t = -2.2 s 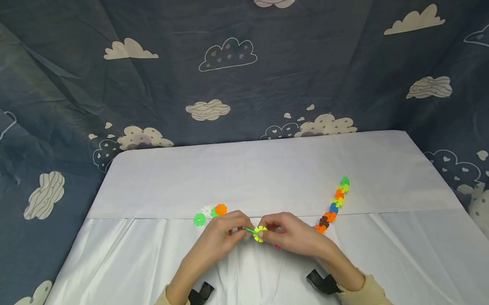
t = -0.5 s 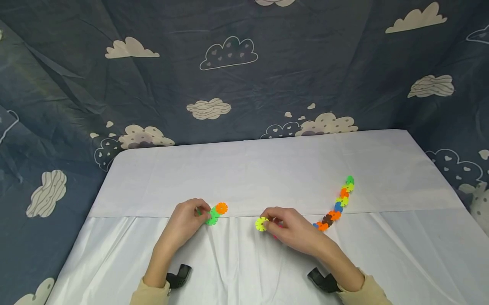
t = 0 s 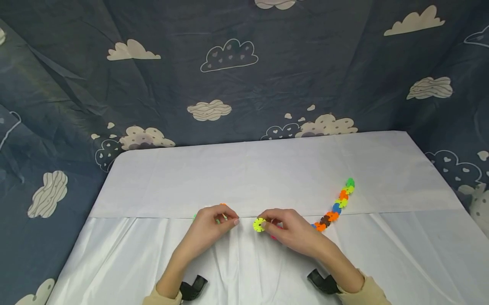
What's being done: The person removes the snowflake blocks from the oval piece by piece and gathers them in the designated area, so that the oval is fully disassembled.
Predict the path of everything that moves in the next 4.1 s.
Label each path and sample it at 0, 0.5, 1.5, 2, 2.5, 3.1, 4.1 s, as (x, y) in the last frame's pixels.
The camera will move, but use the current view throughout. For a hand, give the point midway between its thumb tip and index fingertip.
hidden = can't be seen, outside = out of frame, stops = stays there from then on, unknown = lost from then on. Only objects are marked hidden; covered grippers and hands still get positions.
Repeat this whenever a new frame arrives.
yellow snowflake block: (259, 225) (256, 230) (250, 226) (237, 214) (218, 212) (224, 223) hidden
pink snowflake block: (274, 237) (273, 235) (271, 231) (274, 225) (274, 224) (274, 224) (266, 230)
left hand: (246, 221) (265, 231) (258, 228) (244, 215) (224, 210) (230, 219) (266, 231)

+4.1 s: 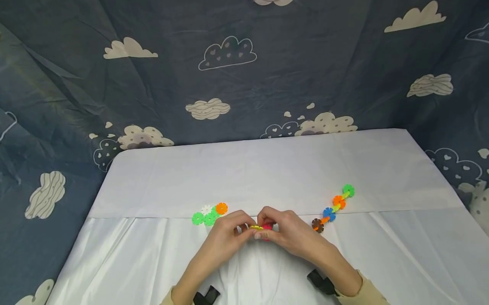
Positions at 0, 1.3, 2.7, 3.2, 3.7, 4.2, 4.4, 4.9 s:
yellow snowflake block: (257, 227) (251, 224) (209, 222) (205, 222) stops
pink snowflake block: (266, 230) (262, 226) (261, 219) stops
left hand: (265, 231) (255, 223) (218, 219) (214, 219) (212, 218) (223, 217) (235, 221) (247, 223)
right hand: (263, 231) (267, 230) (267, 220) (269, 223) (271, 223) (272, 223) (272, 223) (267, 221)

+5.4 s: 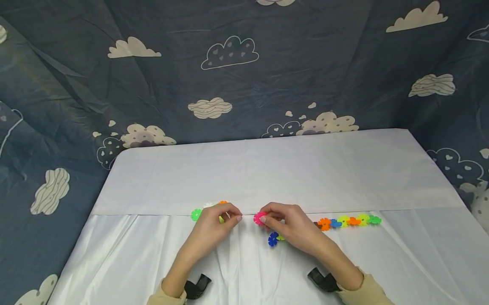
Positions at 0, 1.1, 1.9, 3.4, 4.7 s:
multicolored snowflake block chain: (325, 225) (325, 225) (325, 225) (312, 221) (310, 222)
pink snowflake block: (260, 219) (231, 217) (224, 214) (224, 214) hidden
dark blue snowflake block: (273, 240) (273, 240) (273, 240) (256, 229) (231, 210)
yellow snowflake block: (281, 238) (281, 238) (281, 238) (265, 227) (262, 220)
dark blue snowflake block: hidden hidden (289, 232) (277, 227) (275, 223)
left hand: (248, 217) (217, 201) (220, 203) (261, 229) (240, 213)
right hand: (267, 219) (238, 214) (253, 217) (268, 232) (267, 223)

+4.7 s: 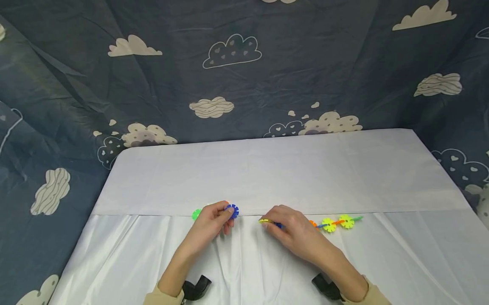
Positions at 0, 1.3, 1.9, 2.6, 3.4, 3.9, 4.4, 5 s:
multicolored snowflake block chain: (313, 224) (325, 229) (322, 227) (324, 232) (322, 230) (322, 231) (324, 231) (327, 233)
dark blue snowflake block: (232, 212) (216, 214) stops
yellow snowflake block: (264, 221) (264, 224) (257, 224) (258, 225) (257, 229) (254, 230) (243, 220) (213, 210)
dark blue snowflake block: (277, 225) (274, 223) (265, 226) (266, 227) (265, 229) (263, 229) (263, 227) (267, 225)
left hand: (241, 214) (259, 222) (265, 227) (265, 227) (262, 228) (258, 228) (243, 217) (219, 208)

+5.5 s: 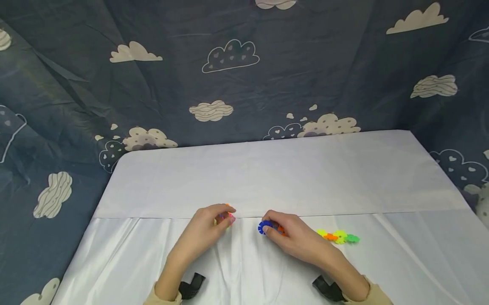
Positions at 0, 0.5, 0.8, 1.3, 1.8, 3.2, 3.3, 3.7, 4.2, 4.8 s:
multicolored snowflake block chain: (322, 233) (319, 236) (318, 236) (311, 220) (312, 226) (311, 229) (311, 230) (313, 232) stops
dark blue snowflake block: (264, 227) (263, 229) (260, 232) (254, 226) (254, 229) (251, 231) stops
left hand: (241, 215) (266, 233) (266, 235) (262, 229) (262, 233) (257, 234) (256, 234) (257, 232) (255, 232) (251, 234)

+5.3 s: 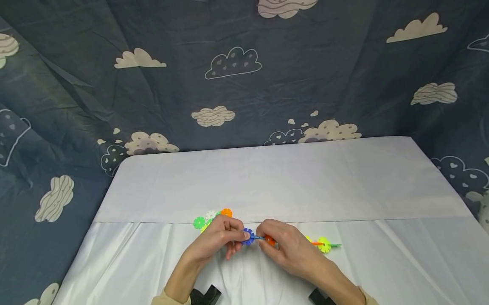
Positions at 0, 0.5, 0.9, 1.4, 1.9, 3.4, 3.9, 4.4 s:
multicolored snowflake block chain: (310, 240) (318, 234) (328, 236) (332, 237) (329, 238) (323, 237) (323, 236) (325, 242)
dark blue snowflake block: (248, 236) (210, 210) (212, 214) (217, 221) (207, 220) stops
left hand: (251, 240) (214, 216) (217, 216) (223, 217) (215, 214) (263, 238) stops
right hand: (264, 239) (270, 232) (274, 229) (278, 231) (277, 234) (270, 236) (270, 236) (272, 240)

